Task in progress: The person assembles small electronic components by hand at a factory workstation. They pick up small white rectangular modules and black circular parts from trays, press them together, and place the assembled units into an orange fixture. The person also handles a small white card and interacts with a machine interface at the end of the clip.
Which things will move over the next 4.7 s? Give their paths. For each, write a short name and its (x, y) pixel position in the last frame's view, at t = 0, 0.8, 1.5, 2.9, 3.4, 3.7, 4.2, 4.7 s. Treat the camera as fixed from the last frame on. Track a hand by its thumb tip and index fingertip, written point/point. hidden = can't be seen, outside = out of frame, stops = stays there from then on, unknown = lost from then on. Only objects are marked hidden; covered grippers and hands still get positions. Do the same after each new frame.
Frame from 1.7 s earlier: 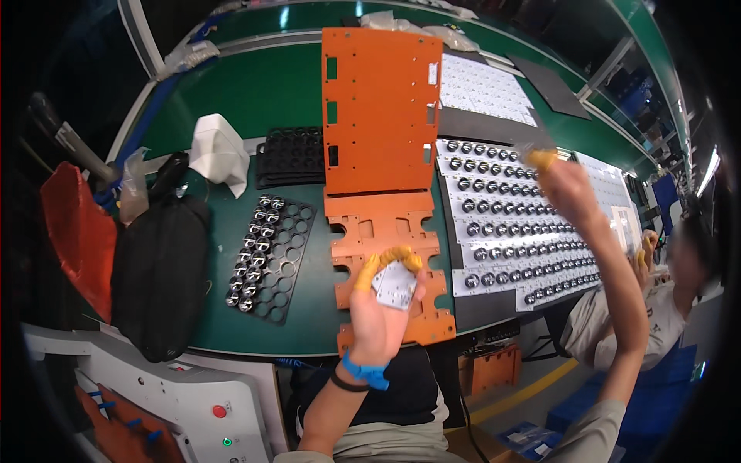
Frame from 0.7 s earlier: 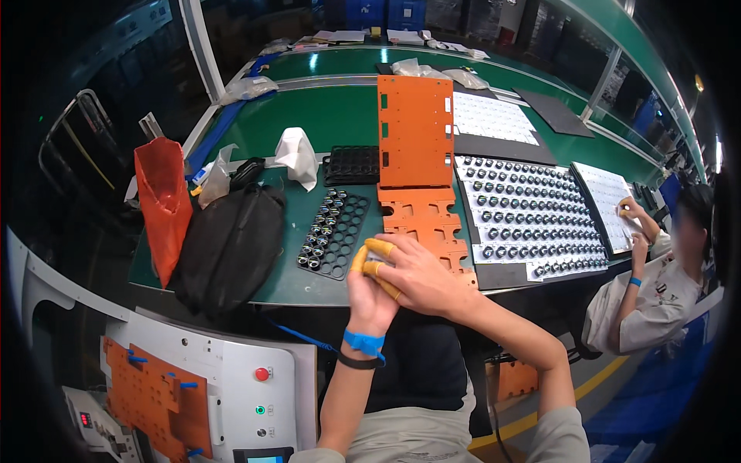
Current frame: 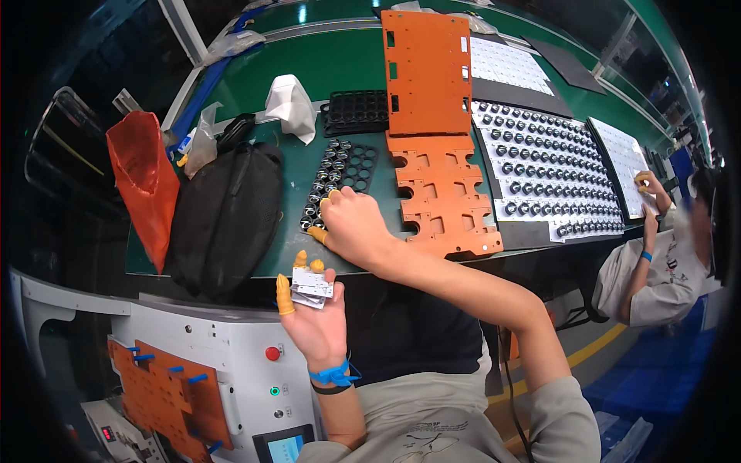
stack of small white circuit boards: (310, 287) (365, 270) (404, 274) (419, 293) (412, 292) (410, 291) (427, 295) (432, 296)
small white circuit board: hidden hidden hidden (439, 272) (435, 266) (450, 277) (460, 282) (465, 283)
black round knob: hidden (409, 233) (440, 278) (436, 281) (452, 270) (447, 281) (462, 288) (464, 284)
left hand: (282, 277)/(300, 256) (352, 272)/(372, 231) (385, 269)/(413, 238) (415, 274)/(423, 243) (404, 273)/(413, 242) (447, 301)/(422, 249) (474, 309)/(443, 258) (483, 306)/(447, 261)
right hand: (318, 231)/(331, 218) (414, 248)/(419, 227) (444, 291)/(445, 265) (446, 291)/(445, 262) (458, 282)/(462, 255) (455, 293)/(451, 263) (465, 301)/(463, 273) (470, 298)/(469, 272)

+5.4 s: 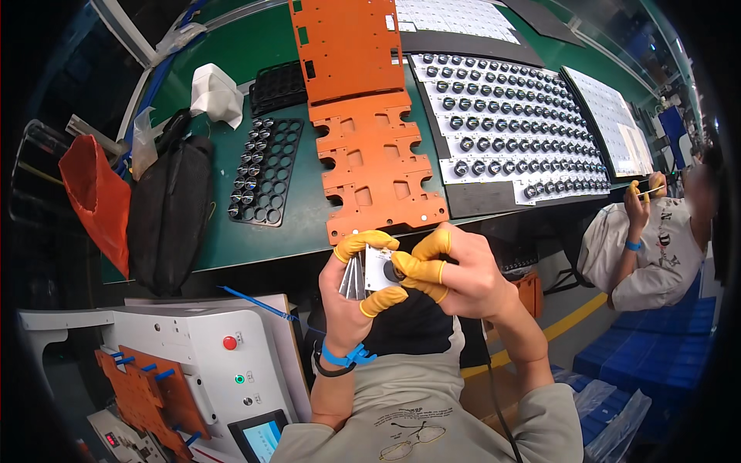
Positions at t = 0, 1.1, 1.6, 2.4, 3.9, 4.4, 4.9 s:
stack of small white circuit boards: (353, 278) (335, 264) (318, 261) (247, 272) (287, 285) (300, 292) (325, 268)
small white circuit board: (380, 269) (407, 113) (399, 117) stops
small white circuit board: hidden hidden hidden hidden (290, 264) (313, 271) (347, 242)
black round knob: hidden hidden hidden hidden (315, 259) (336, 268) (361, 234)
left hand: (406, 298)/(379, 240) (307, 241)/(337, 214) (290, 240)/(315, 216) (222, 266)/(242, 235) (301, 274)/(291, 224) (350, 286)/(300, 236) (365, 256)/(328, 214)
right hand: (409, 283)/(401, 262) (410, 112)/(427, 119) (408, 106)/(426, 107) (256, 199)/(269, 187) (332, 270)/(315, 244) (351, 286)/(341, 253) (369, 241)/(376, 227)

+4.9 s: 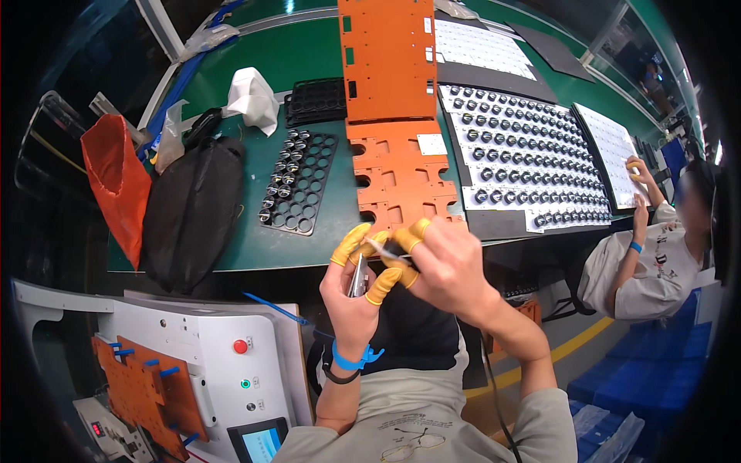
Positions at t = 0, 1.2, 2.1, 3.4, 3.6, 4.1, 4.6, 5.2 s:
stack of small white circuit boards: (358, 277) (337, 272) (279, 274) (332, 299) (327, 299) (342, 277) (342, 269) (323, 280)
small white circuit board: (388, 252) (440, 175) stops
small white circuit board: hidden hidden hidden (345, 268) (342, 267) (357, 249) (454, 208) (449, 208)
black round knob: hidden hidden hidden (357, 264) (354, 264) (369, 251) hidden hidden
left hand: (399, 267)/(363, 226) (337, 255)/(352, 236) (261, 275)/(271, 240) (372, 281)/(337, 251) (372, 279)/(333, 251) (382, 261)/(341, 227) (371, 251)/(346, 220) (317, 257)/(321, 231)
right hand: (400, 254)/(409, 242) (455, 174)/(464, 189) (289, 194)/(306, 183) (375, 273)/(374, 251) (372, 271)/(371, 250) (388, 265)/(378, 237) (465, 208)/(469, 218) (463, 208)/(477, 210)

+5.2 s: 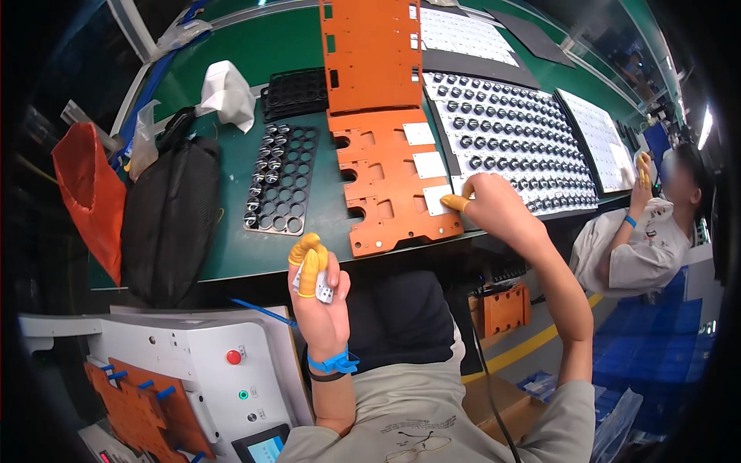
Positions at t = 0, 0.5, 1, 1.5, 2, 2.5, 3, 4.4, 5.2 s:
stack of small white circuit boards: (315, 284) (284, 275) (266, 273) (323, 245) (411, 257) (430, 260) (426, 262) (424, 257) (404, 240)
small white circuit board: hidden hidden hidden hidden (437, 231) (455, 238) (453, 241) (471, 245) (446, 217)
black round knob: hidden hidden hidden (346, 152) (459, 232) (467, 239) (463, 249) (468, 238) (444, 229)
left hand: (307, 260)/(308, 231) (265, 270)/(264, 236) (233, 268)/(257, 238) (303, 245)/(315, 219) (460, 265)/(416, 185) (481, 268)/(437, 195) (470, 265)/(449, 214) (469, 250)/(458, 227) (444, 223)/(429, 205)
right hand: (452, 199)/(467, 201) (285, 196)/(296, 180) (273, 176)/(286, 167) (344, 171)/(358, 146) (469, 245)/(470, 221) (478, 254)/(481, 228) (469, 265)/(478, 233) (471, 254)/(475, 230) (451, 235)/(446, 222)

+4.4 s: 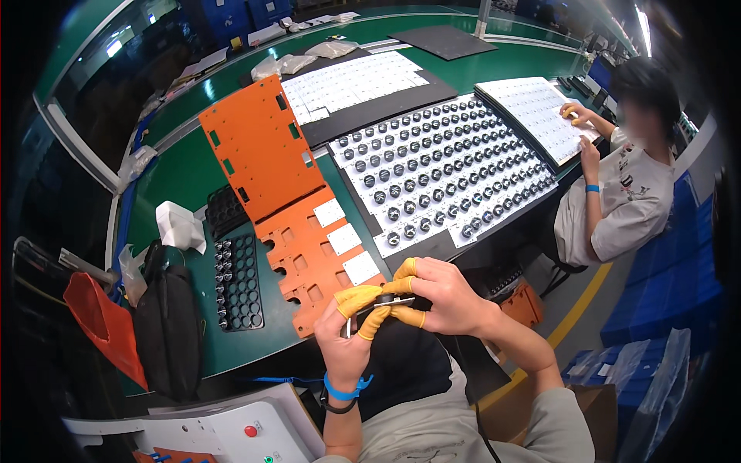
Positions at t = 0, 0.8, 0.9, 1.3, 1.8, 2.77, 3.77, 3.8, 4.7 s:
stack of small white circuit boards: (347, 328) (331, 316) (327, 316) hidden hidden hidden (251, 384) (250, 385) (254, 379)
small white circuit board: (390, 303) (363, 285) (359, 285) (287, 275) (264, 243) (273, 242) stops
black round knob: (386, 297) (366, 295) (361, 297) hidden hidden hidden hidden hidden hidden
left hand: (390, 308)/(374, 291) (361, 291)/(345, 279) (356, 292)/(342, 280) (277, 276)/(272, 278) (257, 245)/(251, 252) (262, 259)/(256, 267) (220, 378)/(234, 349) (220, 379)/(232, 351) (231, 380)/(235, 349)
right hand: (397, 310)/(387, 290) (373, 298)/(366, 288) (369, 299)/(362, 289) (360, 323)/(345, 303) (383, 366)/(367, 355) (372, 374)/(358, 364) (242, 277)/(241, 266) stops

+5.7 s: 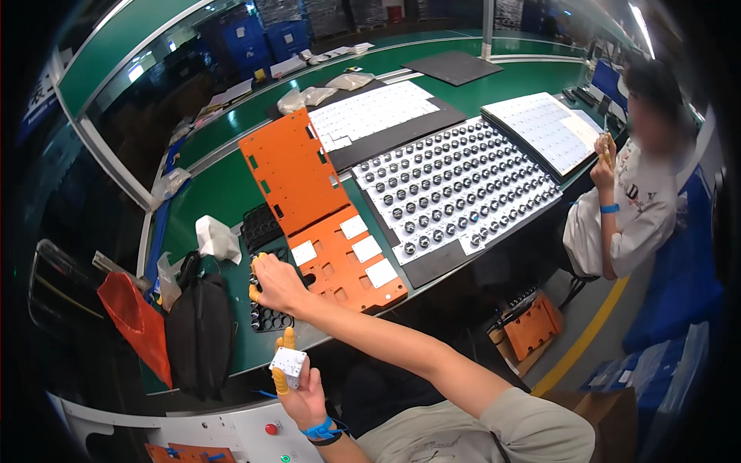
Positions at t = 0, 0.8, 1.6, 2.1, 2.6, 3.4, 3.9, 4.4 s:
stack of small white circuit boards: (288, 366) (283, 353) (291, 355) (286, 349) (305, 339) (315, 352) (319, 346) (310, 326)
small white circuit board: hidden hidden hidden (291, 338) (317, 318) (328, 319) (331, 310) (326, 305)
black round knob: hidden (250, 280) (254, 281) (287, 290) (333, 314) (335, 315) (337, 309) (328, 307)
left hand: (270, 368)/(277, 340) (267, 361)/(275, 330) (279, 366)/(275, 340) (292, 346)/(272, 323) (336, 329)/(297, 301) (347, 323)/(312, 309) (349, 316)/(315, 301) (331, 320)/(313, 294)
right hand: (255, 286)/(260, 270) (247, 286)/(254, 272) (242, 286)/(249, 267) (281, 301)/(283, 283) (339, 322)/(335, 306) (340, 321)/(338, 308) (342, 314)/(341, 297) (343, 330)/(322, 298)

